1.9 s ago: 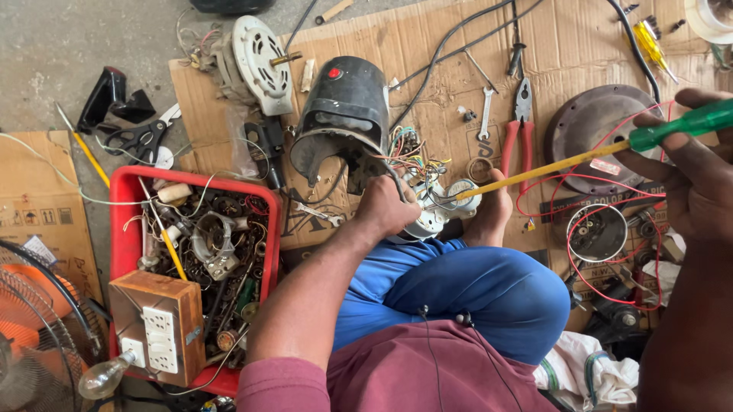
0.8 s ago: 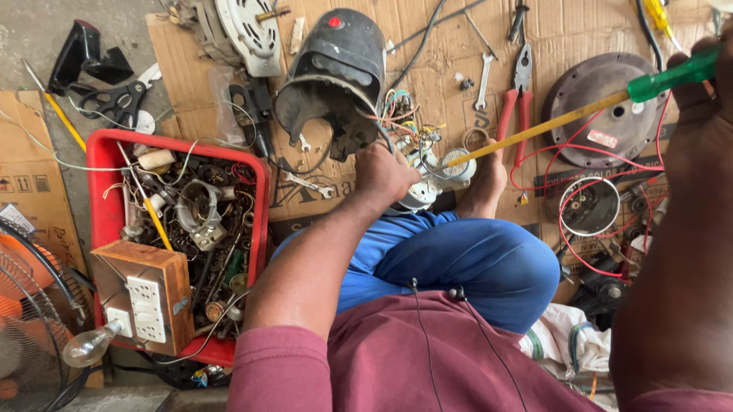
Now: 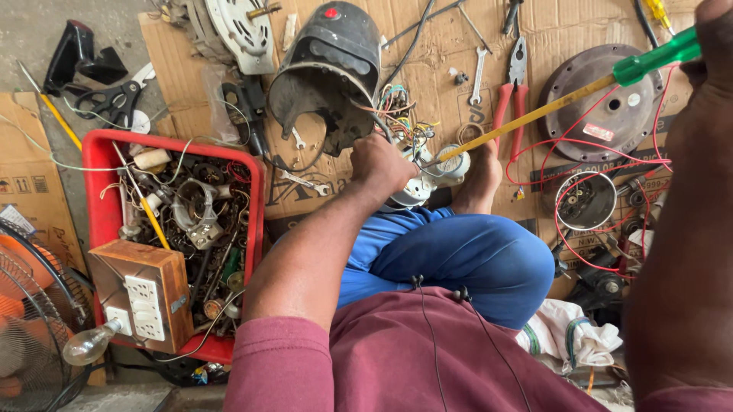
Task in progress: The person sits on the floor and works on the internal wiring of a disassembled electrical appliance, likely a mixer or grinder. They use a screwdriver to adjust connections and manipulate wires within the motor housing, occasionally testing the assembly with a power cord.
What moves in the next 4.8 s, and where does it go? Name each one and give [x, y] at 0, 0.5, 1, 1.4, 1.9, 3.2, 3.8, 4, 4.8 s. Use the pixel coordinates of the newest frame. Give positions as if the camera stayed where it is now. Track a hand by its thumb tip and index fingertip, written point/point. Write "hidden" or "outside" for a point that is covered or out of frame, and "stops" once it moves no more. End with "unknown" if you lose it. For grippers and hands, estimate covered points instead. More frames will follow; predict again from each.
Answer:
long screwdriver with green handle and yellow shaft: [582, 93] [584, 96] [595, 110] [583, 98] [593, 99] [565, 70] [586, 100] [590, 107] [588, 99]
left hand: [414, 166]/[382, 154] [397, 158]/[388, 161] [405, 164]/[395, 160] [402, 163]/[392, 156] [409, 164]/[392, 161] [408, 167]/[403, 158] [407, 169]/[404, 162] [407, 167]/[403, 160] [396, 166]/[402, 164]
right hand: [710, 49]/[693, 58] [704, 61]/[695, 49] [709, 73]/[708, 72] [702, 45]/[703, 39] [718, 53]/[709, 57] [674, 15]/[647, 15] [697, 60]/[708, 31] [699, 66]/[693, 61] [704, 54]/[699, 46]

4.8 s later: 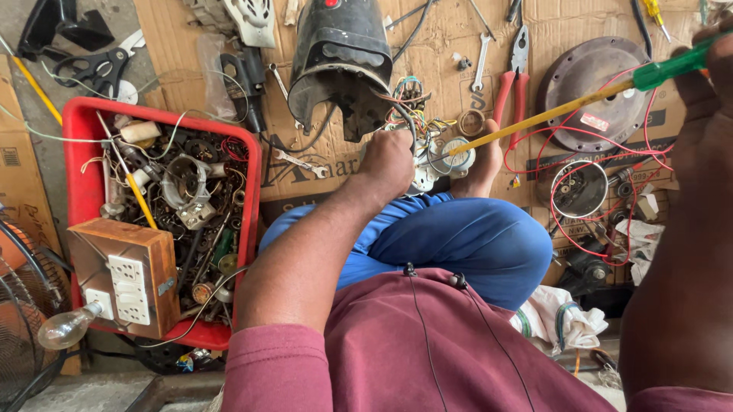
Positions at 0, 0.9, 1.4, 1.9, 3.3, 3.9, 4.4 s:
long screwdriver with green handle and yellow shaft: [599, 95] [603, 110] [600, 121] [584, 136] [620, 116] [657, 143] [672, 73]
silver motor assembly with colored wires: [427, 166] [423, 168] [425, 162] [424, 158] [438, 150] [427, 148] [435, 151]
black motor housing with red button: [341, 64] [340, 63] [340, 57] [340, 54] [375, 60] [363, 59] [370, 58]
left hand: [400, 154]/[405, 152] [405, 149]/[406, 144] [404, 171]/[400, 146] [410, 177]/[405, 148] [458, 191]/[445, 158] [471, 162]/[459, 153] [461, 158]/[454, 154]
right hand: [719, 56]/[714, 47] [726, 68]/[719, 68] outside [709, 115]/[700, 105] [713, 103]/[709, 86] outside outside

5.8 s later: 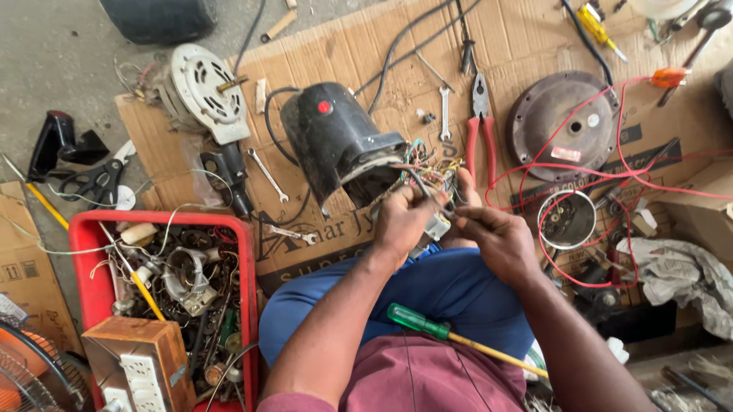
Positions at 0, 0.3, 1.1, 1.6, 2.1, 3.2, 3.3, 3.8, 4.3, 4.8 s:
silver motor assembly with colored wires: [418, 215] [423, 208] [412, 209] [404, 217] [401, 217] [396, 208] [395, 208] [410, 192] [416, 187] [410, 189]
black motor housing with red button: [338, 140] [342, 144] [321, 136] [315, 140] [307, 143] [335, 130] stops
left hand: [443, 198]/[439, 195] [440, 241]/[398, 194] [414, 247]/[385, 181] [403, 254]/[381, 186] [394, 253]/[376, 189] [397, 234]/[382, 228] [397, 234]/[381, 227] [402, 225]/[385, 216] [407, 216]/[390, 214] [406, 214]/[392, 202]
right hand: [460, 226]/[459, 213] [470, 212]/[463, 204] [448, 226]/[439, 217] [442, 221]/[436, 215] [430, 242]/[417, 232] [414, 247]/[409, 237] [412, 246]/[408, 235] [425, 225]/[424, 221] [430, 225]/[428, 220] [428, 219]/[432, 221]

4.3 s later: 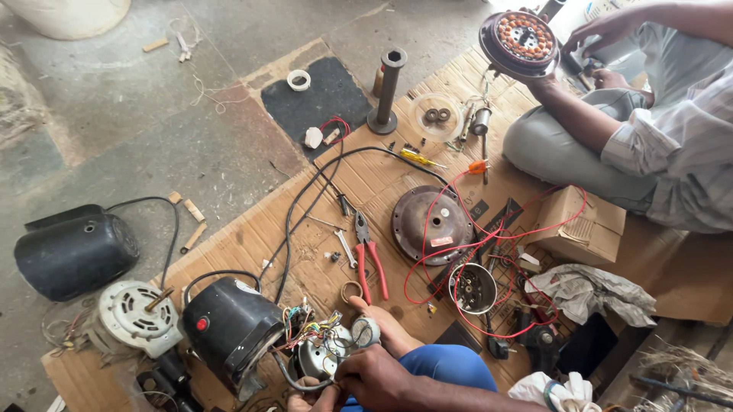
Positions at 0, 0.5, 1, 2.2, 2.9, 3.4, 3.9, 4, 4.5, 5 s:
silver motor assembly with colored wires: [328, 349] [322, 355] [323, 350] [324, 354] [328, 352] [319, 359] [319, 363] [319, 364] stops
left hand: [340, 378]/[324, 386] [336, 378]/[318, 373] [324, 373]/[319, 374] [321, 380]/[331, 373] [321, 383]/[327, 378] [335, 386]/[322, 378] [333, 385]/[324, 386] [329, 383]/[322, 388] [331, 391]/[330, 399] [337, 388]/[335, 397]
right hand: [345, 385]/[341, 382] [342, 379]/[349, 378] [347, 374]/[341, 372] [347, 388]/[347, 384] [347, 385]/[341, 378] [380, 345]/[369, 340] [350, 367]/[337, 358] [347, 367]/[336, 337] [350, 370]/[340, 372] [351, 386]/[346, 392]

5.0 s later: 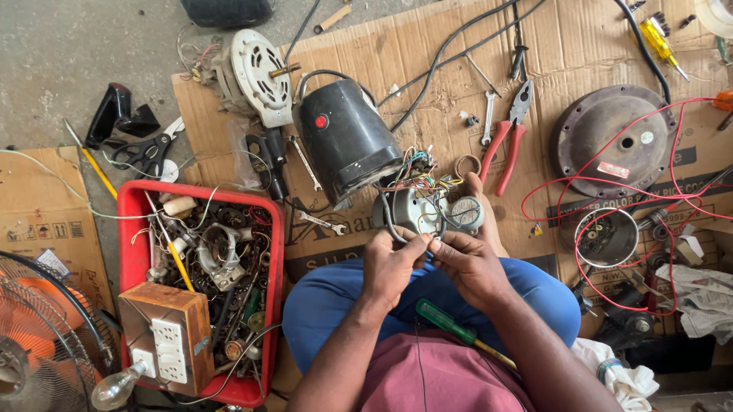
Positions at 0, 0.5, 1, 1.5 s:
left hand: [426, 236]/[419, 242] [405, 228]/[399, 231] [420, 249]/[416, 244] [403, 221]/[398, 217]
right hand: [437, 243]/[427, 243] [456, 245]/[446, 231] [427, 266]/[424, 258] [469, 251]/[463, 241]

